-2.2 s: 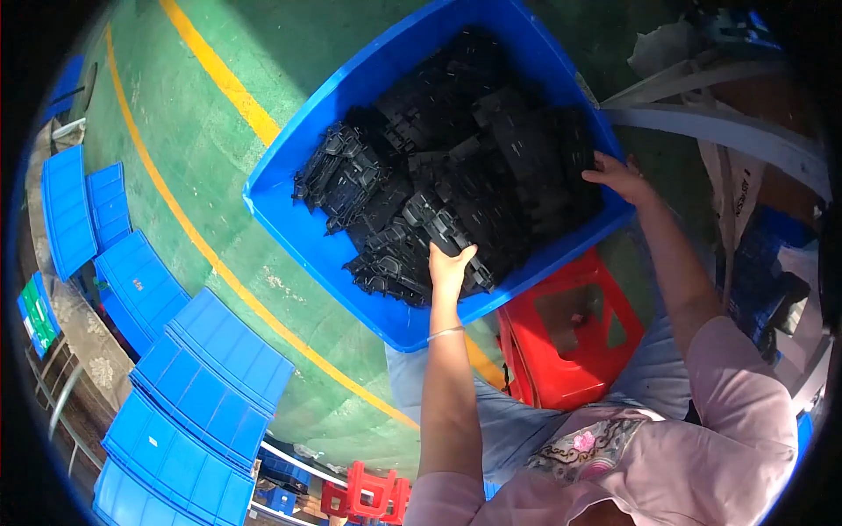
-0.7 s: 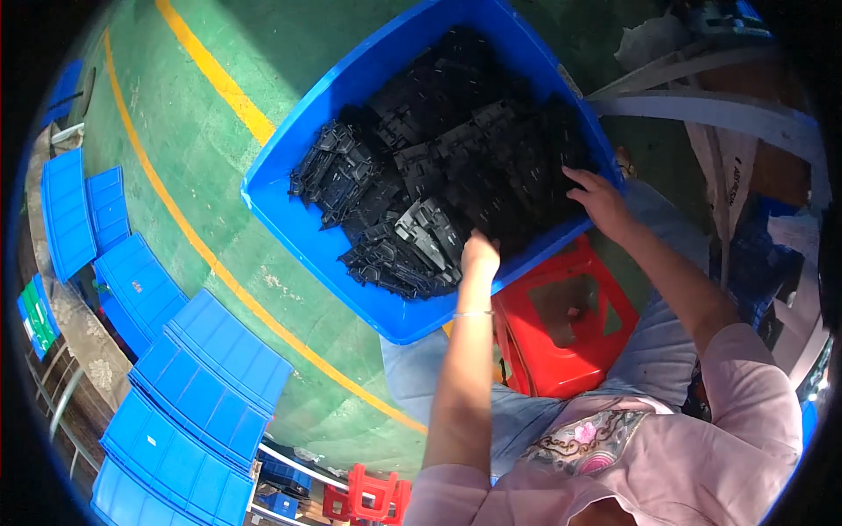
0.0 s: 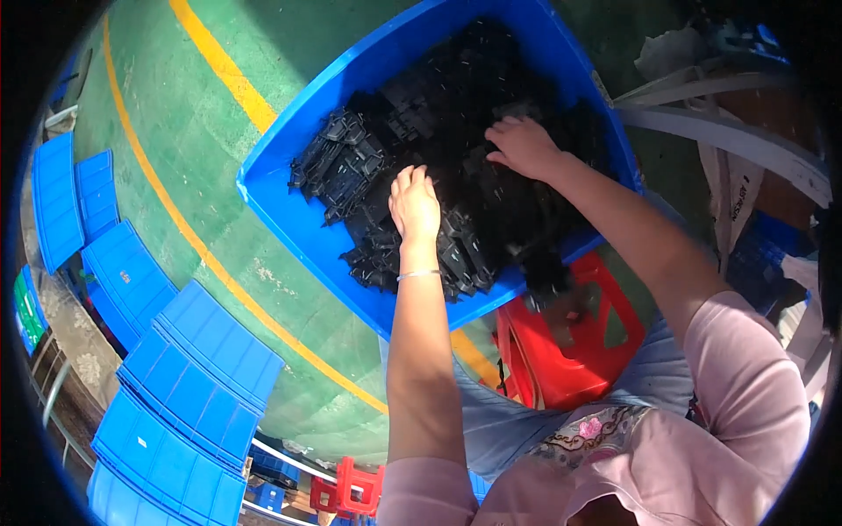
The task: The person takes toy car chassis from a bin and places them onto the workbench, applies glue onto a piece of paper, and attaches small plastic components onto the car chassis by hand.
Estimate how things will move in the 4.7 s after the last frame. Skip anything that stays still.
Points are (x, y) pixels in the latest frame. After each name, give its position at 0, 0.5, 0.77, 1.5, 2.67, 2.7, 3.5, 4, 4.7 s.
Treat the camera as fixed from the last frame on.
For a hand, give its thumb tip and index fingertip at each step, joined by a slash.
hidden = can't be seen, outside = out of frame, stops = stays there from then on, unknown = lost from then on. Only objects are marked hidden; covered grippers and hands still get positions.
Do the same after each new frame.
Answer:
left hand: (428, 177)/(421, 168) (394, 235)/(369, 227) (452, 280)/(423, 267) (489, 346)/(484, 335) (565, 318)/(556, 310) (565, 316)/(556, 309) (656, 291)/(652, 281) (682, 315)/(681, 305) (676, 327)/(672, 317)
right hand: (494, 154)/(489, 135) (555, 195)/(557, 177) (516, 225)/(523, 189) (548, 295)/(547, 292) (698, 461)/(692, 466) (698, 461)/(692, 465) (688, 457)/(686, 460) stops

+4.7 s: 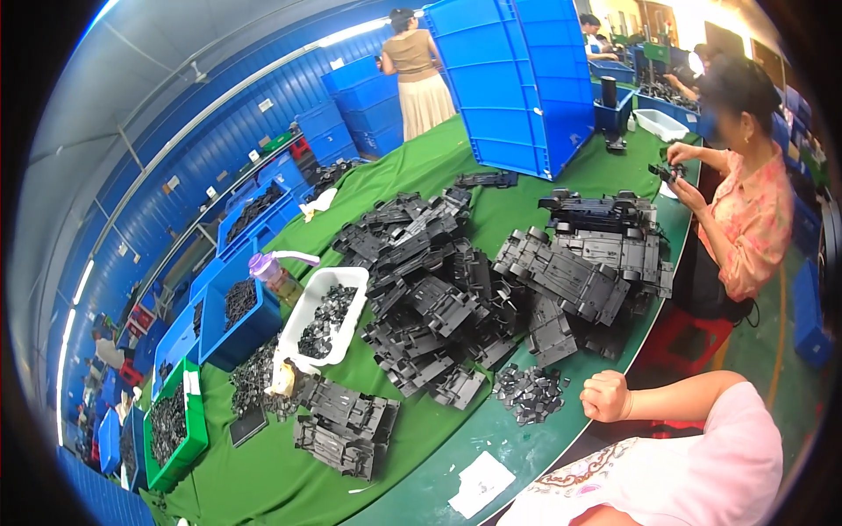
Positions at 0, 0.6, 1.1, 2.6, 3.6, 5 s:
stack of black toy car chassis: (345, 427) (345, 427) (345, 427) (345, 427) (309, 446) outside
left hand: (509, 426)/(506, 426) (557, 429)/(555, 428) (584, 398)/(585, 396) (346, 515)/(351, 497) (287, 465)/(288, 457) outside
right hand: (587, 401)/(591, 400) (592, 391)/(596, 390) (601, 384)/(604, 383) (449, 395)/(439, 378) (303, 413)/(308, 414) outside

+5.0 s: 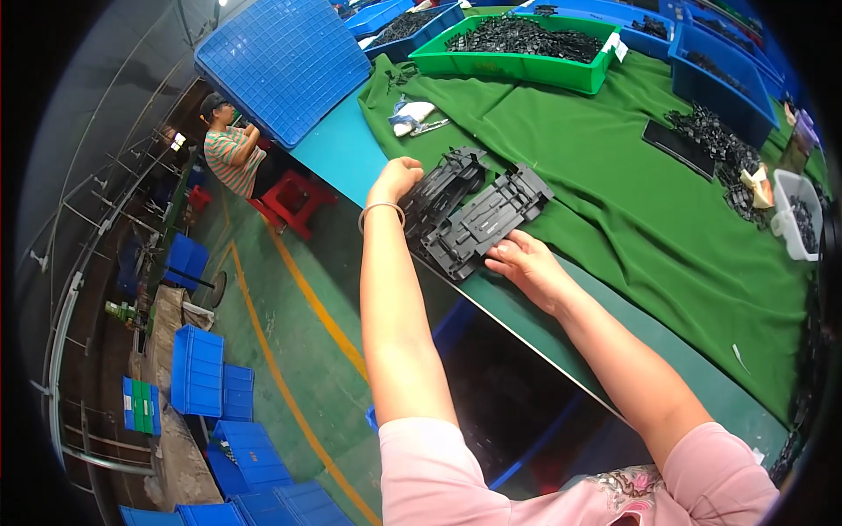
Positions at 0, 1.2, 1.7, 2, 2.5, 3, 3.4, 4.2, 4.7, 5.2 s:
stack of black toy car chassis: (471, 213) (481, 204) (461, 210) (464, 214) (488, 202) (482, 212) stops
small white glue bottle: (791, 229) (791, 229) (791, 229) (791, 229) (791, 229) (791, 229) (791, 229) (791, 229) (769, 211) (793, 244)
left hand: (424, 174)/(422, 165) (456, 221)/(428, 196) (422, 198)/(387, 180) (430, 213)/(393, 187) (647, 241)/(651, 199) (616, 223)/(620, 193) (590, 214)/(583, 189) (716, 270)/(702, 274) (727, 282)/(717, 287) (728, 282)/(718, 287)
right hand: (499, 245)/(489, 232) (485, 262)/(484, 232) (478, 270)/(475, 224) (475, 272)/(469, 230) (475, 242)/(481, 242) (492, 310)/(491, 292) (780, 419)/(784, 399) (813, 351)/(818, 338) (752, 217)/(766, 222) (781, 239)/(776, 235)

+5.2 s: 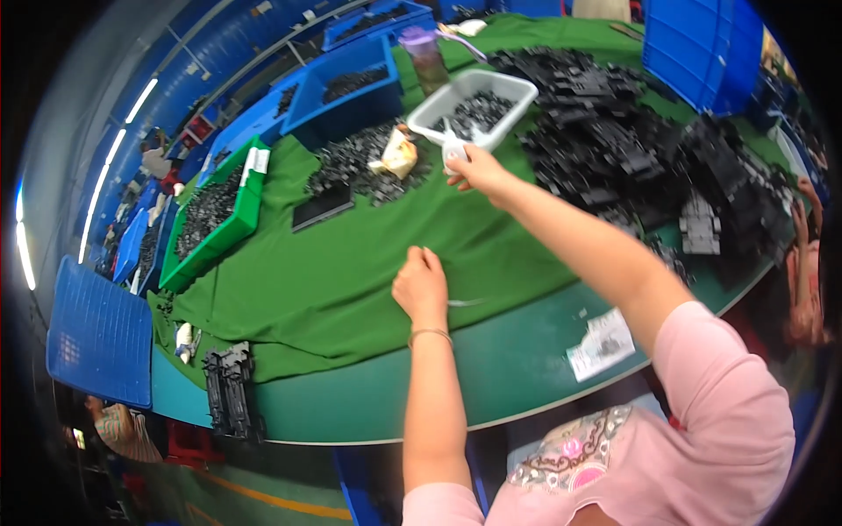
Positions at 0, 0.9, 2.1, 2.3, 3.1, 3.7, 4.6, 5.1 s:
small white glue bottle: (454, 151) (646, 338) (612, 278) (571, 252) (474, 168) (442, 163) stops
black toy car chassis: hidden hidden hidden hidden hidden hidden (577, 98) (577, 76)
right hand: (446, 160)/(446, 159) (649, 346)/(650, 327) (623, 270)/(603, 276) (581, 252)/(564, 245) (488, 165)/(476, 173) (446, 178)/(451, 161) (532, 133)/(530, 110) (627, 65)/(619, 67)

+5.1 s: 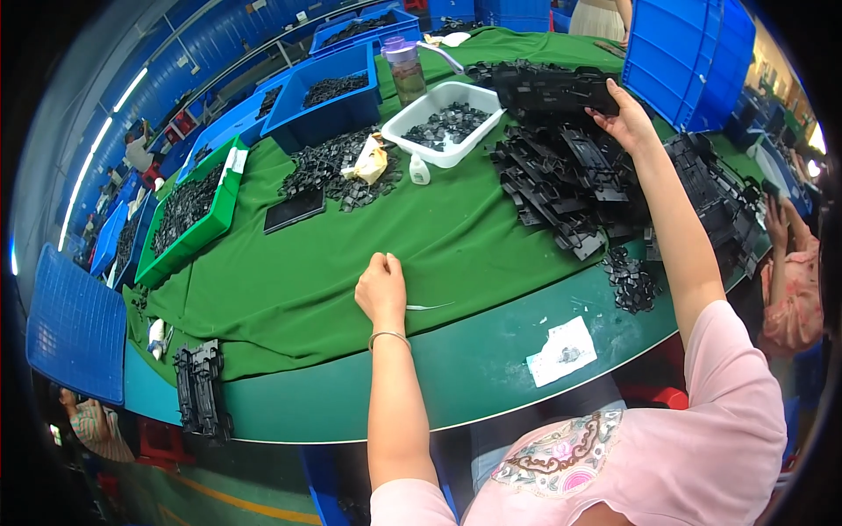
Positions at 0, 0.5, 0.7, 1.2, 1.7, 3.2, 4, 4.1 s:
black toy car chassis: (555, 93) (581, 159) (608, 221) (562, 375) (477, 395) (484, 389) stops
left hand: (389, 256)/(388, 272) (380, 257)/(379, 273) (395, 259)/(400, 266) (584, 430)/(588, 403) (511, 410)/(500, 379) (531, 407)/(528, 387) stops
right hand: (605, 84)/(598, 86) (651, 194)/(636, 186) (675, 244)/(663, 239) (687, 296)/(671, 289) (621, 261)/(626, 254) (584, 351)/(582, 344) stops

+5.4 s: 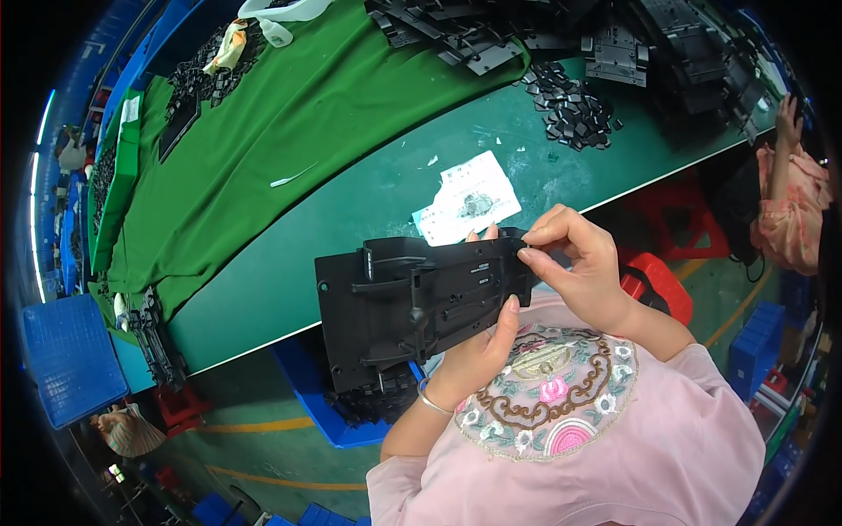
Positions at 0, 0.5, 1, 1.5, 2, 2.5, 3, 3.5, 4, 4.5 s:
black toy car chassis: (421, 305) (427, 305) (433, 306) (455, 320) (477, 326) (421, 298) (400, 293) stops
small black plastic component: hidden hidden hidden hidden hidden hidden (603, 130) (514, 186) (487, 195) (491, 192)
left hand: (515, 304)/(502, 244) (515, 300)/(496, 237) (513, 300)/(503, 242) (515, 301)/(501, 241) (520, 294)/(508, 240) (508, 303)/(485, 244) (477, 307)/(419, 247) (468, 304)/(412, 250) (474, 302)/(413, 249) (478, 306)/(425, 246)

